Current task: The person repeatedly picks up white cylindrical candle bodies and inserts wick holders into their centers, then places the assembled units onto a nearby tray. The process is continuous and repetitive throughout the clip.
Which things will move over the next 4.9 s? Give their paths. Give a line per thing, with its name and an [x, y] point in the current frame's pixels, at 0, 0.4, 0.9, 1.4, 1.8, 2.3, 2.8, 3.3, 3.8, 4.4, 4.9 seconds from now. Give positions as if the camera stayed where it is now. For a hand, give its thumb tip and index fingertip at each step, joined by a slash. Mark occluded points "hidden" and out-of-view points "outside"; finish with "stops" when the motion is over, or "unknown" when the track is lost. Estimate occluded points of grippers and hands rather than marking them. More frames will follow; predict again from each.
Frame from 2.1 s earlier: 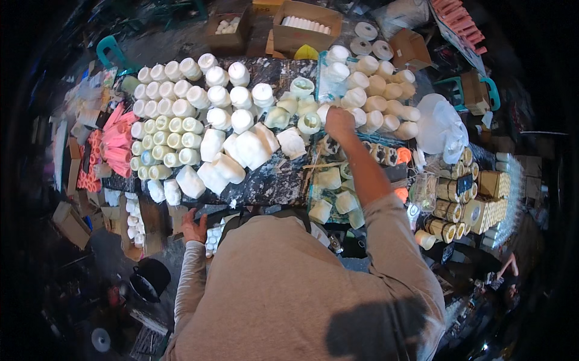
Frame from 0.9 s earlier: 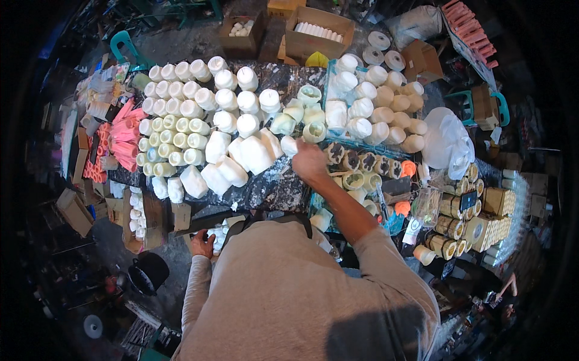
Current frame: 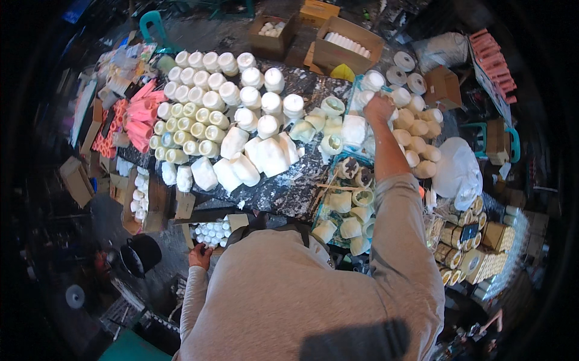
white cylindrical silicone mold: [364, 98] [364, 98] [361, 102] [359, 105] [368, 102] [288, 200] stops
left hand: [212, 249]/[204, 246] [214, 249]/[207, 243] [214, 245]/[206, 240] [241, 216]/[235, 207] [350, 125]/[352, 110] [282, 204]/[281, 193] [282, 198]/[280, 198] [284, 195]/[281, 190] [278, 185]/[276, 186] [279, 185]/[276, 188] [279, 190]/[278, 188]
right hand: [370, 104]/[379, 96] [364, 107]/[372, 92] [366, 108]/[367, 94] [363, 113]/[366, 99] [367, 108]/[373, 97] [285, 198]/[292, 189] [287, 198]/[295, 192] [296, 198]/[297, 200] [291, 198]/[292, 202] [299, 195]/[299, 195] [288, 194]/[292, 186]

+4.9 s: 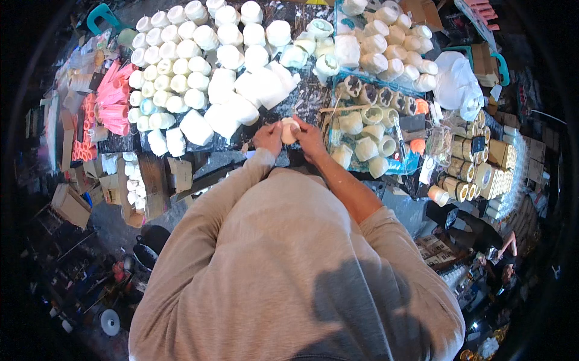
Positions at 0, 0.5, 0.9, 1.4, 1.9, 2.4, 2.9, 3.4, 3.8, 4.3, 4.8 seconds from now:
white cylindrical silicone mold: [289, 130] [283, 130] [286, 132] [293, 133] [296, 129] [307, 110] [305, 120] [293, 135] [283, 129] [280, 120] [285, 134]
left hand: [281, 123]/[279, 123] [274, 120]/[270, 126] [276, 125]/[271, 129] [277, 125]/[279, 131] [292, 126]/[301, 130] [296, 104]/[291, 93] [291, 96]/[289, 101] [282, 116]/[280, 121] [284, 152]/[273, 113] [279, 134]/[269, 107] [281, 137]/[276, 123]
right hand: [292, 126]/[293, 117] [293, 122]/[292, 124] [297, 120]/[300, 126] [303, 121]/[299, 125] [289, 154]/[307, 111] [300, 136]/[319, 106] [296, 151]/[317, 122] [287, 153]/[295, 135] [283, 133]/[286, 127] [278, 141]/[296, 117] [282, 146]/[298, 142]

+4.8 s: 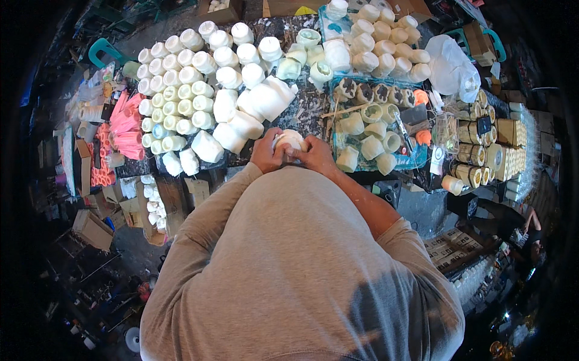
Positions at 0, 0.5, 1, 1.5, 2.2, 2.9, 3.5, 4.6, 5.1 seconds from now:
white cylindrical silicone mold: [289, 143] [293, 141] [293, 144] [286, 138] [290, 140] [287, 144] [295, 144] [304, 115] [310, 110]
left hand: [285, 146]/[280, 133] [289, 140]/[282, 135] [289, 146]/[283, 142] [285, 138]/[277, 131] [286, 142]/[280, 135] [282, 149]/[287, 140] [281, 158]/[274, 131] [290, 105]/[298, 101] [297, 91]/[301, 95]
right hand: [288, 155]/[304, 149] [297, 146]/[295, 143] [293, 145]/[297, 143] [288, 141]/[288, 138] [289, 139]/[297, 138] [288, 147]/[298, 143] [295, 145]/[295, 135] [314, 112]/[312, 104] [322, 87]/[305, 94]

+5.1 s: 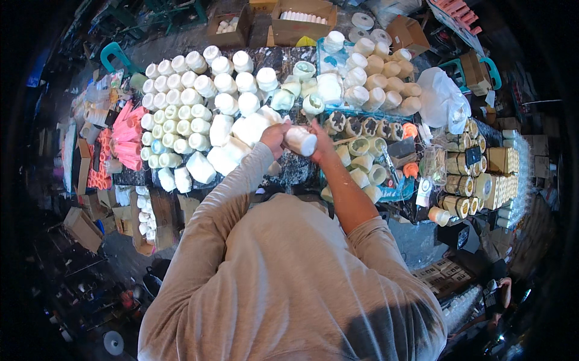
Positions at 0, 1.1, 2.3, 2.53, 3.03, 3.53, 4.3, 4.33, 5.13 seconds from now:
white cylindrical silicone mold: [300, 141] [329, 63] hidden hidden hidden hidden hidden hidden [337, 63]
white sculpted candle: hidden [259, 150] [155, 224] [155, 235] [172, 237] [145, 213] [156, 177] stops
left hand: [289, 121]/[293, 126] [258, 144]/[262, 140] [170, 210]/[180, 195] [175, 221]/[180, 208] [195, 217]/[194, 210] [163, 198]/[163, 197] [172, 171]/[169, 168] [171, 172]/[168, 169] [175, 200]/[184, 200]
right hand: [313, 120]/[297, 125] [337, 63]/[340, 54] [203, 184]/[193, 172] [186, 179]/[180, 176] [191, 174]/[184, 173] [183, 192]/[173, 186] [190, 196]/[179, 186] [192, 197]/[182, 187] [306, 134]/[312, 125]

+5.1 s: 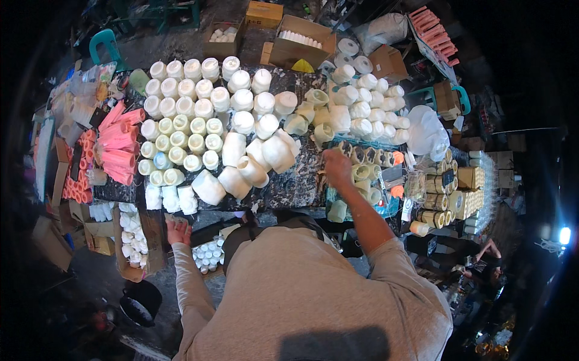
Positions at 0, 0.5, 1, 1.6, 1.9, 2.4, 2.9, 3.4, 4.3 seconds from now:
squarish white silicone mold: [339, 118] [344, 118] [306, 162] [312, 156] [338, 132] [340, 118] stops
white cylindrical silicone mold: [346, 95] [346, 95] [346, 95] [346, 95] [346, 95] [345, 93] [359, 98] [345, 84] [341, 97]
left hand: [165, 220]/[173, 219] [226, 226]/[217, 224] [282, 189]/[272, 178] [315, 166]/[308, 153] [334, 141]/[325, 126] [332, 136]/[323, 124] [302, 201]/[293, 194] [286, 211]/[278, 203] [278, 220]/[268, 213]
right hand: [319, 160]/[324, 152] [336, 127]/[355, 111] [303, 166]/[314, 152] [321, 157]/[322, 146] [346, 135]/[345, 131] [347, 100]/[353, 91] [365, 98]/[373, 87] [353, 84]/[355, 79] [344, 78]/[349, 64]

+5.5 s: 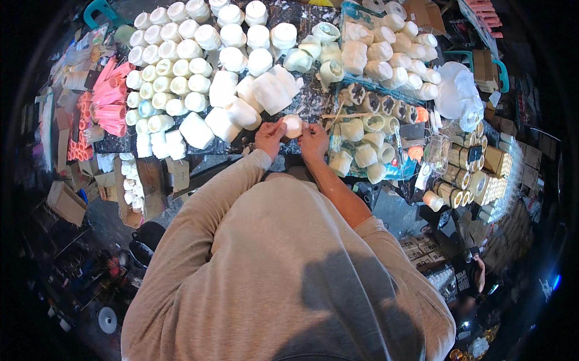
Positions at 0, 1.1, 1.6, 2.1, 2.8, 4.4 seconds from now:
white cylindrical silicone mold: [291, 126] [292, 119] [290, 124] [282, 122] [290, 123] [280, 127]
left hand: [286, 126]/[284, 120] [282, 120]/[284, 119] [275, 123]/[275, 128] [265, 121]/[263, 127] [273, 123]/[275, 121] [262, 141]/[257, 134]
right hand: [304, 123]/[303, 129] [306, 111]/[307, 112] [296, 117]/[293, 117] [295, 114]/[297, 120] [300, 115]/[304, 120] [292, 119]/[294, 120]

